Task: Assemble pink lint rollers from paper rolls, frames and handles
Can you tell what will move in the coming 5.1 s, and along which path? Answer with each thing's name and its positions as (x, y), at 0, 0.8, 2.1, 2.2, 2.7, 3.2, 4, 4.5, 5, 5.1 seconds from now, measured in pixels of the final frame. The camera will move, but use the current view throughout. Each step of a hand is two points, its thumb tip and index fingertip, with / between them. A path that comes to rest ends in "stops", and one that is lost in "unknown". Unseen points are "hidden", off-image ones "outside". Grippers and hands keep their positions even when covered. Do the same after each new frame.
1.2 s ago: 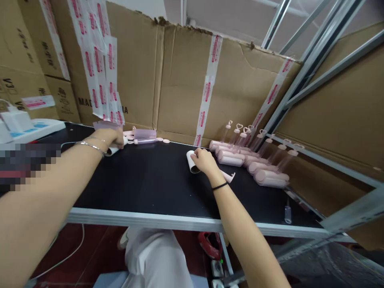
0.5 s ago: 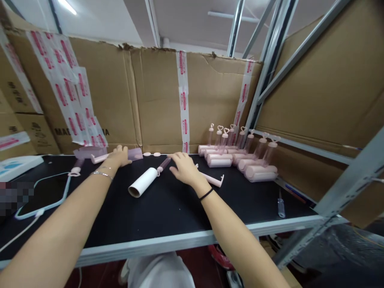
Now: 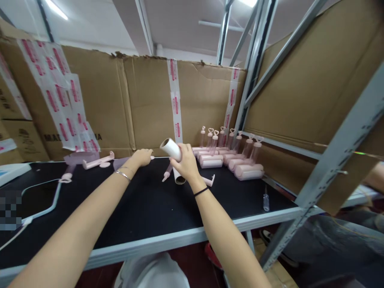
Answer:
white paper roll: (172, 150) (174, 158) (180, 154) (179, 155) (168, 158) (169, 158) (153, 156) (158, 165) (158, 163) (153, 160)
pink roller frame: (208, 182) (208, 182) (208, 182) (208, 182) (208, 182) (208, 182) (191, 174) (177, 157) (165, 162) (160, 158)
round pink end cap: (152, 158) (159, 159) (185, 141) (193, 149) (184, 153) (185, 154) hidden hidden hidden hidden
round pink end cap: (141, 159) (141, 159) (159, 174) (157, 163) (156, 161) (157, 161) hidden hidden hidden hidden
left hand: (151, 158)/(151, 155) (158, 161)/(158, 166) (158, 174)/(160, 170) (155, 165)/(158, 166) (152, 157)/(163, 158) (164, 167)/(164, 160) (163, 162)/(159, 160) (166, 163)/(163, 162) (162, 157)/(163, 157) (160, 155)/(161, 155)
right hand: (171, 161)/(172, 149) (180, 164)/(175, 154) (176, 155)/(185, 145) (175, 156)/(187, 146) (165, 161)/(180, 150) (168, 159)/(179, 151) (187, 169)/(188, 163) (179, 150)/(177, 152) (164, 160)/(163, 164) (156, 165)/(160, 165)

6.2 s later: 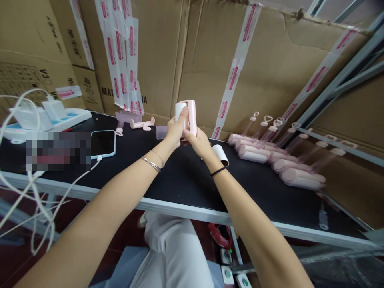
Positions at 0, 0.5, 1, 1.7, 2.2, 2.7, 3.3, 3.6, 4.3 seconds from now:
white paper roll: (181, 114) (186, 123) (201, 131) (204, 129) (197, 130) (183, 147) (187, 152) (198, 160) (200, 160)
pink roller frame: (192, 118) (197, 125) (212, 132) (216, 129) (210, 130) (191, 142) (195, 147) (205, 153) (208, 154)
translucent purple roller cover: (161, 132) (161, 132) (170, 132) (195, 128) (194, 130) (179, 148) (183, 154) (194, 162) (197, 161)
handle with heart loop: (120, 127) (120, 127) (120, 127) (120, 127) (120, 127) (170, 124) (228, 120) (215, 125) (208, 127)
left hand: (187, 106)/(188, 119) (191, 112)/(196, 125) (174, 135)/(169, 120) (205, 132)/(200, 128) (174, 120)/(168, 114) (139, 111)/(127, 108) (186, 153)/(190, 138) (197, 164)/(200, 147) (198, 165)/(203, 149)
right hand: (182, 130)/(184, 133) (192, 132)/(190, 137) (205, 131)/(203, 137) (208, 131)/(202, 132) (197, 133)/(199, 131) (185, 153)/(189, 142) (220, 124)/(217, 127) (207, 129)/(209, 130) (199, 140)/(206, 140)

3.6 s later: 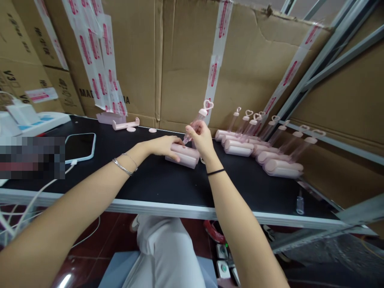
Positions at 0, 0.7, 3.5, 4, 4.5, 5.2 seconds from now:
white paper roll: hidden hidden (212, 136) (212, 138) (203, 137) (200, 137)
round pink end cap: (152, 130) (152, 130) hidden (189, 142) (186, 141) (186, 142)
left hand: (180, 162)/(184, 145) (181, 163)/(187, 147) (193, 152)/(189, 149) (186, 136)/(188, 140) (183, 132)/(186, 139) (188, 140)/(190, 136)
right hand: (186, 126)/(190, 127) (180, 137)/(187, 137) (212, 136)/(216, 134) (205, 135)/(210, 136) (195, 137)/(199, 136) (191, 139)/(196, 137)

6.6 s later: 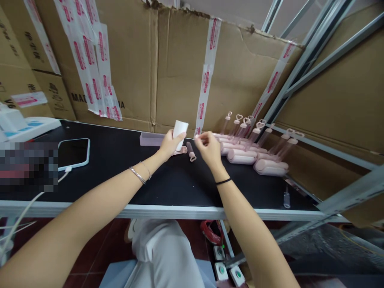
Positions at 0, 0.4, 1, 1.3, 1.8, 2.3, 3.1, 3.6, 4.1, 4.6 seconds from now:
white paper roll: (179, 135) (190, 152) (189, 152) (186, 154) stops
pink roller frame: (182, 150) (182, 150) (182, 150) hidden hidden hidden hidden hidden (170, 153) (176, 130)
round pink end cap: (197, 138) (194, 138) (193, 140) (190, 141) (187, 143) stops
left hand: (186, 134)/(181, 135) (198, 153)/(194, 147) (196, 157)/(195, 136) (191, 139)/(191, 138) (182, 131)/(186, 134) (184, 135)/(188, 136) (185, 134)/(188, 136) (187, 135)/(189, 137) (172, 139)/(174, 138) (171, 134)/(172, 134)
right hand: (195, 139)/(198, 141) (199, 138)/(192, 139) (199, 140)/(193, 141) (199, 140)/(192, 142) (199, 139)/(192, 143) (198, 140)/(186, 146) (196, 141)/(187, 147) (197, 139)/(187, 146) (208, 133)/(199, 137) (207, 134)/(199, 138)

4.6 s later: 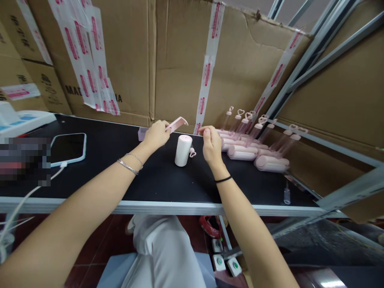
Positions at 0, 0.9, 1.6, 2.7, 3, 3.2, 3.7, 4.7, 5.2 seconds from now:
white paper roll: (183, 151) (183, 151) (189, 143) (208, 138) (209, 138) (209, 137) (212, 134) (204, 139) (201, 136)
pink roller frame: (175, 125) (174, 127) (182, 129) (198, 137) (200, 134) (199, 133) (203, 130) (202, 132) (199, 130)
round pink end cap: (185, 138) (185, 138) (193, 128) (213, 124) (214, 123) (214, 122) (218, 118) hidden hidden
left hand: (170, 129)/(170, 129) (175, 131)/(175, 134) (182, 125)/(180, 130) (192, 136)/(201, 153) (194, 140)/(204, 147) (194, 138)/(201, 147) (197, 137)/(205, 144) (202, 151)/(197, 131) (198, 144)/(192, 129)
right hand: (207, 129)/(199, 133) (198, 134)/(194, 138) (185, 139)/(184, 136) (204, 132)/(213, 122) (207, 127)/(214, 121) (208, 125)/(214, 120) (213, 122)/(219, 117) (219, 130)/(213, 131) (209, 129)/(214, 130)

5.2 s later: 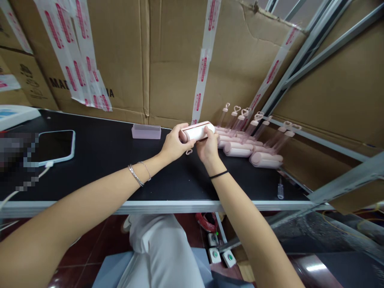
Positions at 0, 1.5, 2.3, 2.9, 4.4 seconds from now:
white paper roll: (197, 133) (190, 134) (166, 131) (169, 131) (172, 129)
pink roller frame: (196, 126) (198, 136) (173, 128) (178, 130) (181, 129)
translucent purple roller cover: (146, 132) (179, 132) (163, 132) (167, 132) (170, 130)
handle with heart loop: (189, 150) hidden (185, 142) (211, 127) (204, 127)
left hand: (195, 141)/(188, 126) (181, 123)/(184, 124) (166, 120)/(167, 123) (171, 122)/(171, 124) (176, 121)/(166, 120)
right hand: (205, 126)/(211, 127) (196, 126)/(195, 129) (182, 153)/(184, 148) (221, 121)/(222, 126) (213, 120)/(211, 125)

